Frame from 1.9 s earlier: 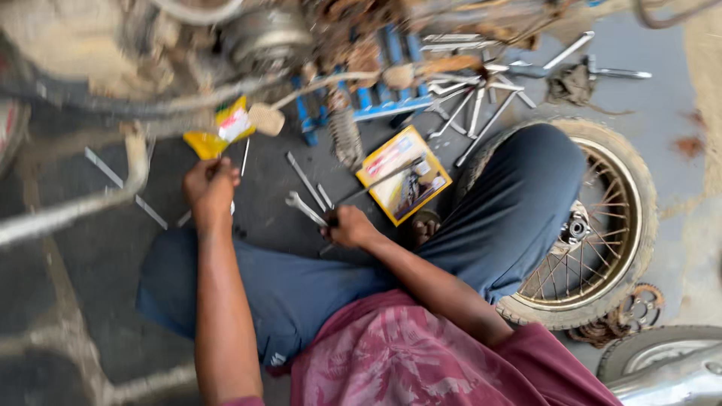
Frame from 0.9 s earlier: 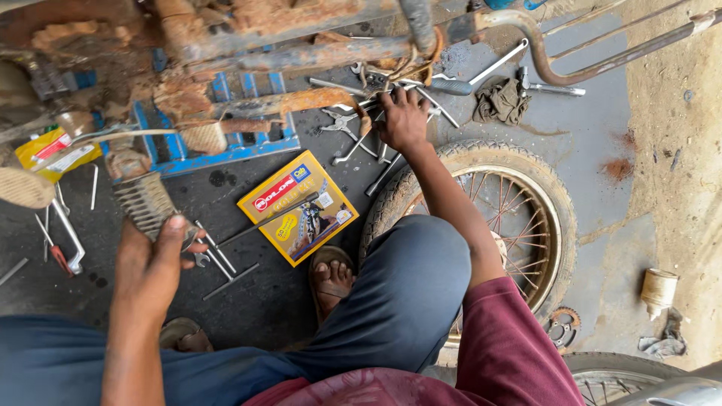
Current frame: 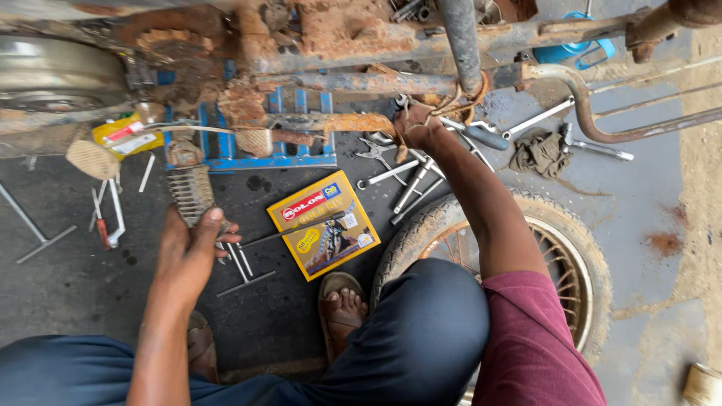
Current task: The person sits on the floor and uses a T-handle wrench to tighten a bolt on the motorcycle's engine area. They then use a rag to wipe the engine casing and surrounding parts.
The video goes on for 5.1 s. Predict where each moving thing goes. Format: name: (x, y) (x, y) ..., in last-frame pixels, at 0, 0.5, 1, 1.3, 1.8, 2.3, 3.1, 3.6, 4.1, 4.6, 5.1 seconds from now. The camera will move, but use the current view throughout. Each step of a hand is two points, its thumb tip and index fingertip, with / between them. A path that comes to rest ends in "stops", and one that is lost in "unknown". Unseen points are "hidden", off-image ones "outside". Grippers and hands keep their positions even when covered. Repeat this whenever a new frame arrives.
large chrome T-handle socket wrench: (422, 196) (422, 196) (427, 197) (418, 210) (581, 265) hidden hidden hidden hidden hidden hidden
left hand: (215, 209)/(207, 207) (216, 209)/(214, 201) (219, 210)/(218, 205) (221, 212)/(220, 203) (242, 246)/(201, 281) outside unknown
right hand: (396, 129)/(401, 125) (425, 135)/(424, 137) (417, 157)/(425, 159) (429, 196)/(447, 196) (516, 236)/(521, 232) outside unknown

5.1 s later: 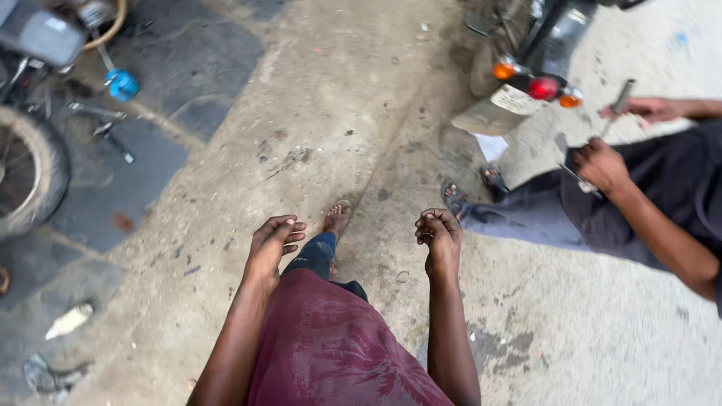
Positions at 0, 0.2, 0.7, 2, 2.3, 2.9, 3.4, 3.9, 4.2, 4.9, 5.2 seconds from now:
left hand: (291, 224)/(297, 219) (218, 273)/(224, 265) (5, 303)/(10, 290) outside outside outside outside outside outside outside outside
right hand: (429, 216)/(424, 216) (322, 223)/(316, 226) (66, 199)/(66, 209) outside outside outside outside outside outside outside outside

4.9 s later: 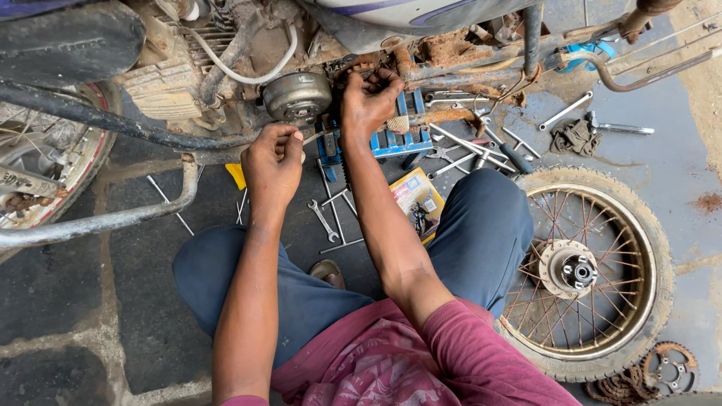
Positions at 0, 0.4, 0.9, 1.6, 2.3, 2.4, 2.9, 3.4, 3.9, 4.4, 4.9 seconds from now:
left hand: (299, 135)/(296, 131) (308, 141)/(310, 125) (341, 119)/(346, 75) (340, 120)/(346, 72) (340, 122)/(348, 70) (340, 124)/(347, 71) (343, 125)/(349, 71) (346, 128)/(351, 74) (347, 122)/(360, 73) (346, 122)/(359, 76) (340, 122)/(351, 79)
right hand: (358, 71)/(379, 69) (358, 74)/(380, 70) (361, 77)/(376, 70) (361, 77)/(374, 77) (358, 81)/(372, 75) (358, 82)/(373, 76) (359, 86)/(372, 75) (360, 85)/(372, 71) (371, 91)/(381, 82) (367, 88)/(380, 82) (364, 92)/(378, 83)

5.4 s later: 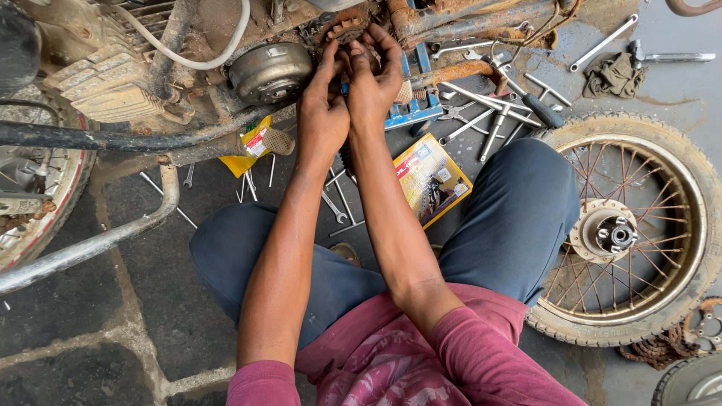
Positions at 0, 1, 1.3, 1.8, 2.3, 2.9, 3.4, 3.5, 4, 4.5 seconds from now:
left hand: (335, 101)/(331, 44) (344, 80)/(337, 37) (352, 66)/(340, 33) (350, 69)/(340, 32) (350, 74)/(338, 37) (349, 79)/(338, 44) (346, 90)/(341, 32) stops
right hand: (357, 47)/(373, 26) (375, 23)/(368, 27) (381, 14)/(368, 22) (379, 21)/(372, 30) (378, 28)/(371, 27) (377, 22)/(376, 19) (371, 41)/(370, 31) (368, 46)/(371, 33) (361, 48)/(367, 32) (362, 47)/(367, 32)

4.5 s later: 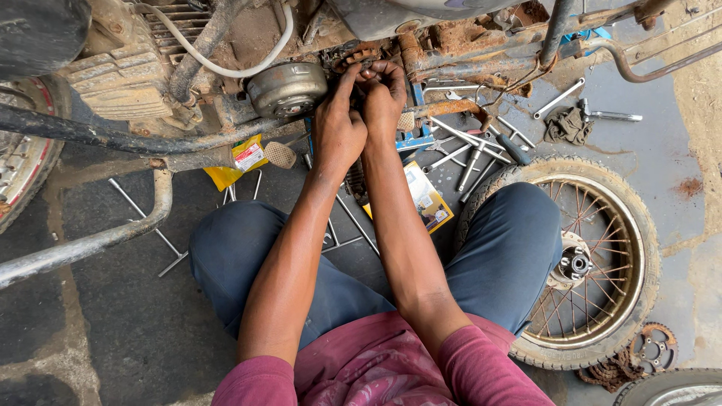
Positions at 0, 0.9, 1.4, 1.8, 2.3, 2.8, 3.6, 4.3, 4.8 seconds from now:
left hand: (348, 116)/(357, 62) (352, 108)/(361, 81) (321, 108)/(327, 98) (379, 141)/(384, 136) (380, 147)/(382, 144) (379, 150)/(384, 144) (350, 129)/(340, 113) (344, 129)/(334, 113) (359, 137)/(333, 131)
right hand: (367, 78)/(373, 66) (366, 81)/(375, 62) (373, 94)/(375, 88) (475, 169)/(469, 170) (542, 92)/(507, 84) (505, 144)/(498, 146) (357, 66)/(381, 47) (356, 60)/(382, 52) (523, 157)/(511, 158)

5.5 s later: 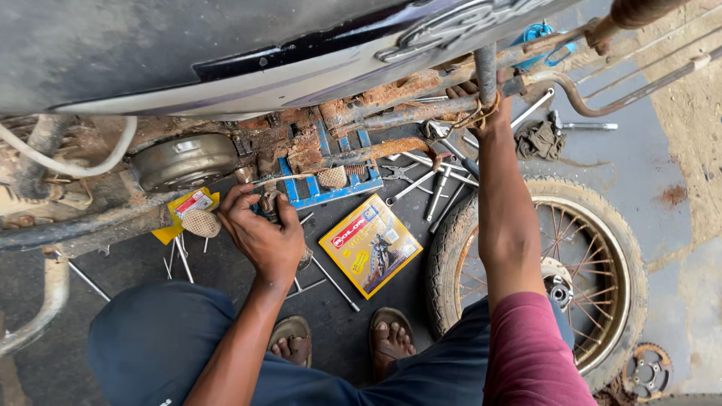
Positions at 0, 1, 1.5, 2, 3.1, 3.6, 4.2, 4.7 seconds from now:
left hand: (280, 199)/(254, 199) (282, 195)/(248, 200) (285, 197)/(269, 200) (279, 204)/(270, 205) (279, 208)/(270, 209) (273, 213)/(268, 211) (273, 218)/(266, 212) (271, 221)/(267, 214)
right hand: (501, 63)/(473, 68) (510, 201)/(501, 194) (470, 179)/(480, 156) (457, 170)/(453, 160) (431, 209)/(414, 149) (429, 178)/(412, 153) (433, 231)/(442, 218) (459, 180)/(470, 167)

